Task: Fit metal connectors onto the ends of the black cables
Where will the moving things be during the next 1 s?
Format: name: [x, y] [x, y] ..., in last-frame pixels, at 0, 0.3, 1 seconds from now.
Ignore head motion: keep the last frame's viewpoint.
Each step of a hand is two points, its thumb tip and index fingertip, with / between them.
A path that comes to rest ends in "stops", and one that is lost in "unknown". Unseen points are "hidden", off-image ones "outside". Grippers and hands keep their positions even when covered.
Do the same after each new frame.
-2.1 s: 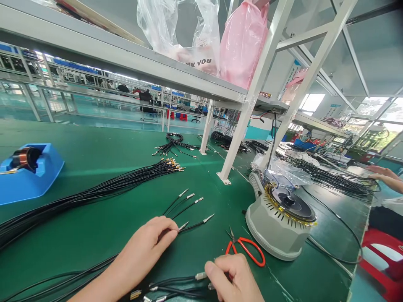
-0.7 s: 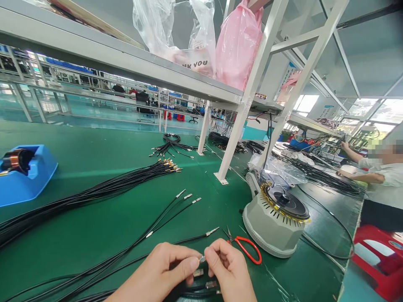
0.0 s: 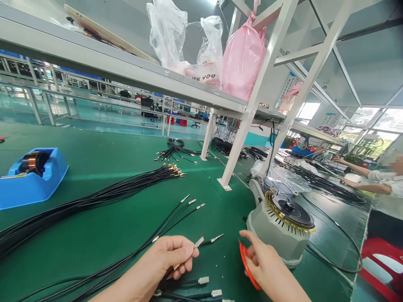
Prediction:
red-handled scissors: [246, 260] [214, 258] [241, 237]
right hand: [246, 257]/[237, 237] [214, 264]/[214, 238] [232, 225]/[235, 223]

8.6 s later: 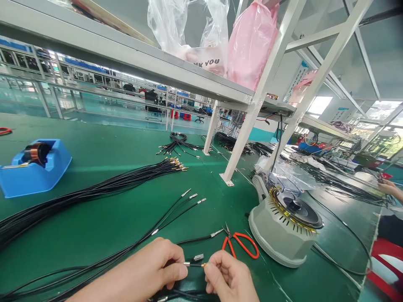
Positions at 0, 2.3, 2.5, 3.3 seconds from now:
left hand: [189, 266]/[178, 287] [194, 243]/[200, 250] [189, 267]/[192, 264] outside

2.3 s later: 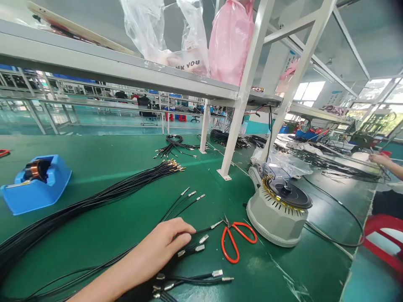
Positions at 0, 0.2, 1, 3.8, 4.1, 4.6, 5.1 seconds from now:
red-handled scissors: [236, 237] [236, 237] [236, 237] [236, 237] [231, 239] [218, 238] [212, 237]
black cable with metal tip: hidden hidden [190, 293] [211, 239] [206, 232] [199, 223] [202, 225]
small piece of amber tape: hidden hidden hidden [240, 224] [233, 219] [229, 211] [225, 209]
left hand: [192, 237]/[199, 242] [191, 258]/[194, 256] outside unknown

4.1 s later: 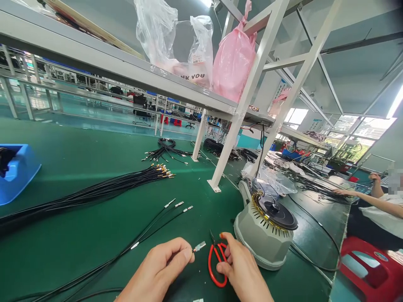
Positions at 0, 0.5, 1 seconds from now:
red-handled scissors: [217, 259] [206, 259] [199, 258]
black cable with metal tip: [193, 251] [186, 240] [189, 242]
small piece of amber tape: [221, 236] [218, 227] [214, 225]
left hand: [194, 245]/[187, 269] [191, 235]/[185, 253] [193, 237]/[185, 258]
right hand: [229, 268]/[220, 239] [197, 262]/[216, 226] [200, 248]/[215, 220]

